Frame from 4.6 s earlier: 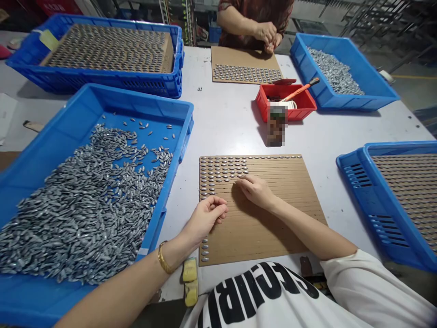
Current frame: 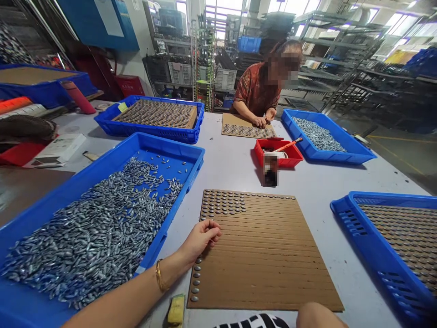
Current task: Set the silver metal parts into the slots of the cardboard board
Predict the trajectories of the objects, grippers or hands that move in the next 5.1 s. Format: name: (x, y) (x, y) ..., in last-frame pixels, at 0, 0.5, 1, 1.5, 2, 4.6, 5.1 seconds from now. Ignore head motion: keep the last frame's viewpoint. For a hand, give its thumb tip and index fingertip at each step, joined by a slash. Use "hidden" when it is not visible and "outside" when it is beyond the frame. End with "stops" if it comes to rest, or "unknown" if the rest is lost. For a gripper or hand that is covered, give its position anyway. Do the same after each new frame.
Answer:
left hand: (222, 229)/(219, 229) (222, 228)/(218, 228) (180, 197)/(179, 194) (152, 194)/(137, 187) (170, 206)/(166, 199) unknown

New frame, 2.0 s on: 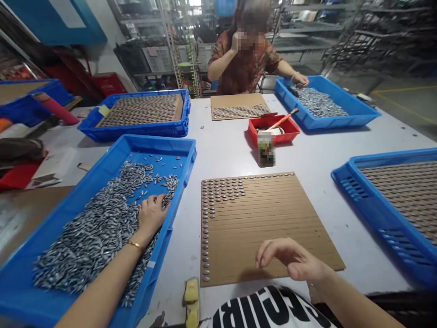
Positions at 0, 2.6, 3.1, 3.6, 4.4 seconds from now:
handful of silver metal parts: (165, 200) hidden hidden (142, 213) (235, 246)
right hand: (295, 277)/(266, 268) (113, 207)/(114, 212) unknown

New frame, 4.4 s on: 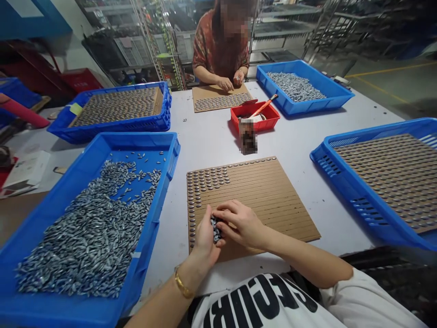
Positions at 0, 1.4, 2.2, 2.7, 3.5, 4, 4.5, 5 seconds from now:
handful of silver metal parts: (216, 230) (222, 221) stops
left hand: (213, 206)/(219, 215) (226, 205)/(228, 210) (222, 208)/(225, 207) (219, 206)/(227, 206) (225, 209)/(226, 210) (225, 204)/(228, 209) (225, 204)/(227, 209) (224, 207)/(229, 206)
right hand: (220, 225)/(213, 216) (234, 206)/(228, 207) (228, 189)/(225, 191) (228, 189)/(225, 191) (226, 205)/(220, 204) (229, 204)/(228, 208) (230, 206)/(227, 205) (235, 191)/(232, 191)

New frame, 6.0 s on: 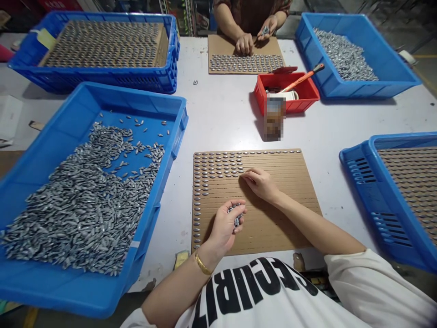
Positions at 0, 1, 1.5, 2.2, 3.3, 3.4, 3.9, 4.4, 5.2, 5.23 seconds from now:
handful of silver metal parts: (235, 217) (233, 213) (233, 216) (194, 218) (181, 217) stops
left hand: (245, 207)/(243, 204) (241, 204)/(237, 202) (242, 203)/(238, 204) (198, 201)/(199, 197) (191, 203)/(194, 199) (192, 204)/(193, 200) (191, 202)/(190, 202) (191, 206)/(192, 201) (192, 202)/(191, 204) (192, 203)/(191, 204)
right hand: (247, 177)/(242, 179) (244, 201)/(240, 200) (246, 205)/(243, 205) (238, 196)/(234, 197) (222, 192)/(218, 193) stops

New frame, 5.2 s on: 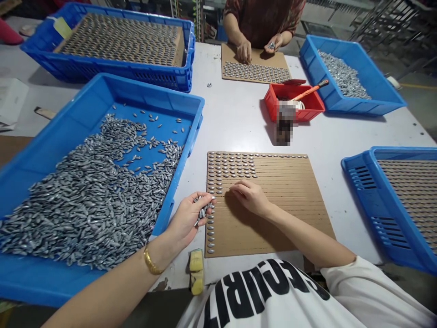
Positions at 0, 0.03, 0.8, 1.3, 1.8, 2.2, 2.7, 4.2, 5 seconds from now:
handful of silver metal parts: (201, 210) (201, 210) (202, 212) (203, 212) (204, 211) (206, 214) (211, 217) (217, 217) (219, 212)
left hand: (214, 196)/(211, 199) (214, 196)/(211, 199) (215, 198)/(213, 200) (216, 200)/(214, 200) (216, 199)/(214, 200) (219, 201)/(217, 199) (223, 201)/(221, 205) (228, 204)/(227, 204) (234, 201)/(222, 208)
right hand: (236, 190)/(231, 192) (236, 190)/(231, 192) (230, 183)/(224, 184) (231, 183)/(226, 184) (228, 190)/(223, 186) (223, 203)/(211, 197) (227, 201)/(224, 202) (236, 181)/(234, 184) (234, 205)/(228, 203)

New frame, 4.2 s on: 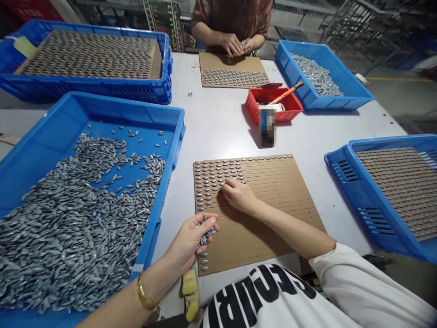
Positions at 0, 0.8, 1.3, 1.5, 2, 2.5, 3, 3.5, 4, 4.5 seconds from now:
handful of silver metal parts: (206, 234) (208, 230) (202, 226) (217, 228) stops
left hand: (217, 219)/(216, 218) (221, 216)/(212, 224) (209, 207)/(212, 210) (221, 210)/(225, 213) (227, 216)/(232, 214) (226, 217)/(228, 214) (232, 214)/(232, 214) (231, 215)/(228, 214) (230, 212)/(225, 211) (232, 212)/(229, 214)
right hand: (225, 191)/(224, 194) (222, 221)/(216, 218) (240, 207)/(238, 206) (242, 197)/(239, 199) (235, 190)/(229, 191) (237, 189)/(231, 187) (269, 144)/(267, 134) (275, 130)/(275, 120) (236, 218)/(230, 214) (236, 216)/(235, 217)

